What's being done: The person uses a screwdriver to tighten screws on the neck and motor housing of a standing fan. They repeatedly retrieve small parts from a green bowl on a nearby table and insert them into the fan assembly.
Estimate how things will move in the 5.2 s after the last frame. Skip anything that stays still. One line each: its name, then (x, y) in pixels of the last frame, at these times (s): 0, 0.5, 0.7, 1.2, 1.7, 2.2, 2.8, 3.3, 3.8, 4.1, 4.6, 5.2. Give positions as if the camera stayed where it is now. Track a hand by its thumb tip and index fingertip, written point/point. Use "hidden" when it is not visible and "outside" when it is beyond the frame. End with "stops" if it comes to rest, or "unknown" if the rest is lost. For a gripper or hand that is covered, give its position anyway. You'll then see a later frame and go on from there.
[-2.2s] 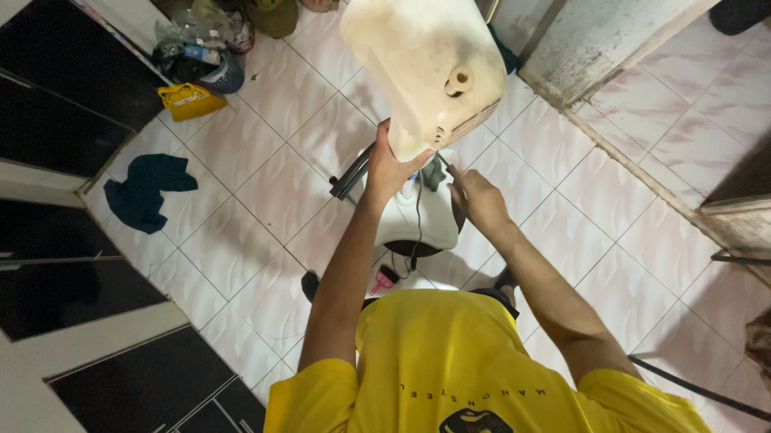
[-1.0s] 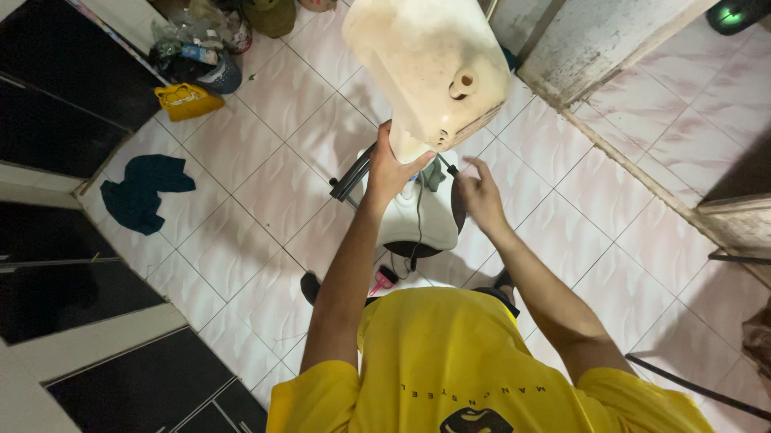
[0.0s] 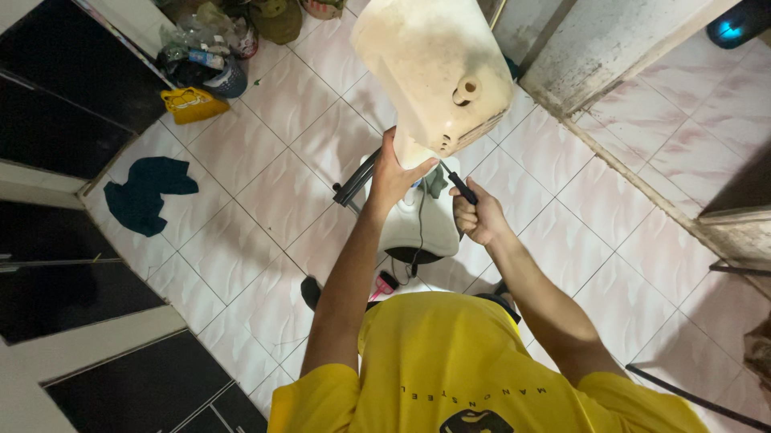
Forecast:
black-handled screwdriver: (458, 183) (457, 181) (456, 185) (454, 183) (452, 174) (450, 173) (448, 170) (454, 179) (453, 177) (452, 178) stops
left hand: (435, 161)/(404, 124) (435, 162)/(404, 126) (433, 162)/(403, 127) (433, 161)/(403, 127) (427, 169)/(395, 135) (422, 169)/(394, 136) (423, 171)/(395, 139) (424, 173)/(396, 141) (425, 174)/(396, 142) (425, 175)/(396, 142) (424, 176)/(392, 142) (425, 179)/(398, 145)
right hand: (461, 184)/(451, 184) (456, 187)/(458, 182) (462, 181)/(453, 187) (464, 177)/(449, 193) (454, 186)/(460, 177) (454, 192)/(458, 174) (459, 192)/(449, 165) (463, 170)/(452, 186) (455, 171)/(449, 184) (455, 176)/(455, 183) (458, 178)/(452, 190) (455, 183)/(453, 191)

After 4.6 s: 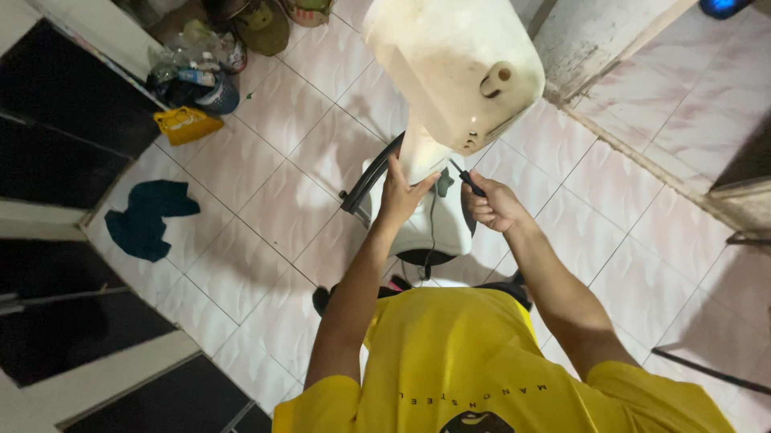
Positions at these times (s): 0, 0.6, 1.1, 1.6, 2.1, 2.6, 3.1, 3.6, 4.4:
black-handled screwdriver: (466, 179) (466, 180) (466, 174) (464, 173) (496, 188) (468, 188) (466, 185) (468, 177) (464, 177)
left hand: (437, 176)/(402, 144) (438, 178)/(408, 147) (439, 172)/(406, 142) (439, 171)/(408, 139) (445, 170)/(405, 128) (442, 134)/(434, 107) (442, 136)/(408, 107) (442, 174)/(405, 141) (442, 174)/(406, 139)
right hand: (470, 175)/(463, 187) (468, 180)/(465, 188) (463, 182)/(473, 181) (471, 169)/(468, 190) (499, 190)/(489, 197) (467, 200)/(465, 200) (462, 192)/(465, 188) (467, 186)/(476, 176) (461, 181)/(476, 179)

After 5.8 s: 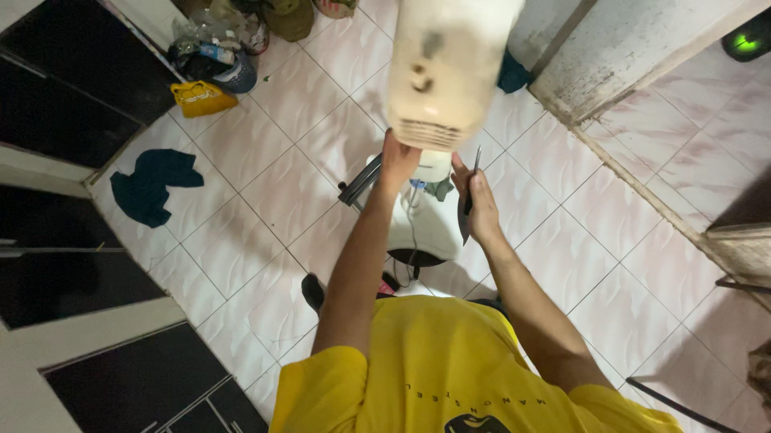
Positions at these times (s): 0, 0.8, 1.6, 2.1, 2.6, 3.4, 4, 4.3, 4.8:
black-handled screwdriver: (471, 183) (457, 190) (473, 223) (547, 243) outside outside outside outside outside
cream standing fan body with motor housing: (431, 136) (414, 138) (466, 175) stops
left hand: (425, 131)/(424, 117) (448, 142)/(430, 127) (469, 184)/(459, 143) (433, 245)/(428, 230) (725, 349)/(733, 350) outside outside outside outside
right hand: (476, 175)/(461, 179) (465, 185)/(448, 188) (486, 209)/(473, 221) (553, 245)/(529, 238) outside/(757, 390) outside outside outside outside

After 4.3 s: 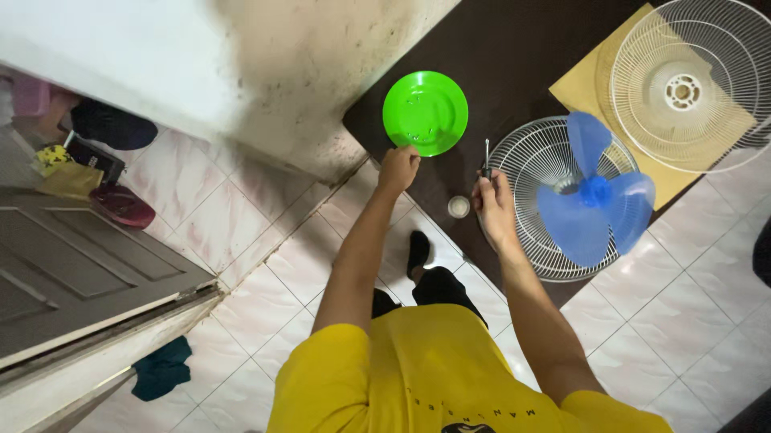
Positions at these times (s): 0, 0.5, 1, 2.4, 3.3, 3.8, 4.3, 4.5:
black-handled screwdriver: (487, 172) (476, 170) (478, 180) outside outside outside outside outside
left hand: (417, 157)/(417, 156) (426, 147)/(419, 137) (398, 127)/(397, 126) outside outside outside outside outside
right hand: (483, 181)/(479, 177) (475, 177)/(470, 174) (477, 186)/(471, 183) outside outside outside outside outside

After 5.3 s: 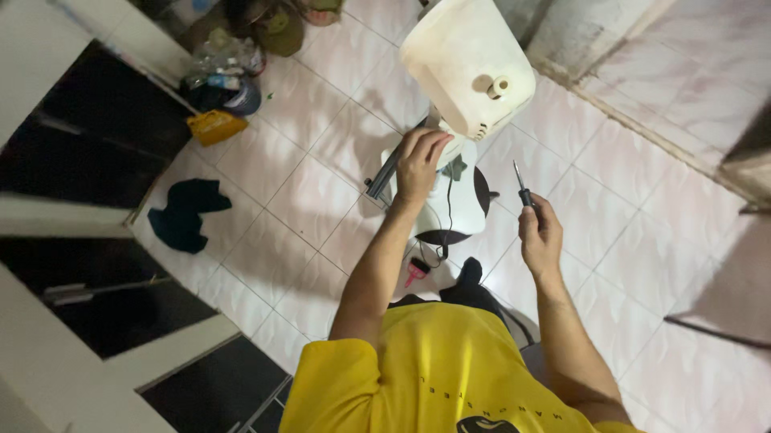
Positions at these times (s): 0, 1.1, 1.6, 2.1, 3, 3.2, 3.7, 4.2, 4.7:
black-handled screwdriver: (525, 196) (517, 194) (488, 206) (484, 205) (469, 165) (469, 162) (476, 158) (477, 162) (475, 165)
cream standing fan body with motor housing: (452, 130) (452, 130) (431, 143) (432, 143) (441, 129) (436, 131) (438, 138) (440, 138) (444, 137)
small metal screw: (514, 162) (506, 161) (483, 170) (476, 170) (447, 138) (447, 138) hidden hidden hidden
left hand: (448, 139)/(443, 134) (455, 136)/(420, 109) (447, 149)/(428, 109) (439, 158)/(428, 113) (439, 142)/(430, 108) (440, 143)/(428, 111) (446, 150)/(428, 120) (448, 151)/(429, 122) (450, 152)/(431, 126)
right hand: (527, 209)/(525, 197) (518, 208)/(514, 196) (488, 219)/(487, 205) (484, 218)/(484, 204) (476, 181)/(478, 158) (472, 176)/(479, 159) (483, 166)/(486, 154) (485, 171)/(490, 167) (480, 178)/(483, 170)

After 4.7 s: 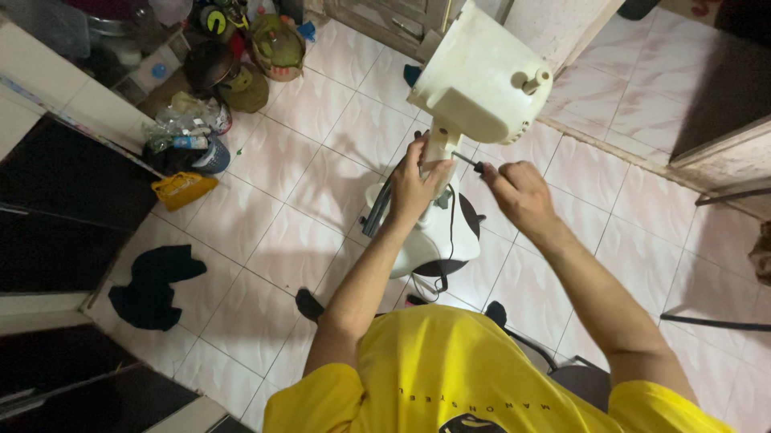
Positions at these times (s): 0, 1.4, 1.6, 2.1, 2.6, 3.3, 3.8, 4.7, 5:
right hand: (486, 178)/(487, 171) (498, 172)/(494, 189) (493, 181)/(501, 173) (497, 174)/(497, 178) (489, 178)/(493, 179) (497, 161)/(487, 185) (494, 173)/(489, 179) (490, 173)/(488, 174) (492, 177)/(492, 169)

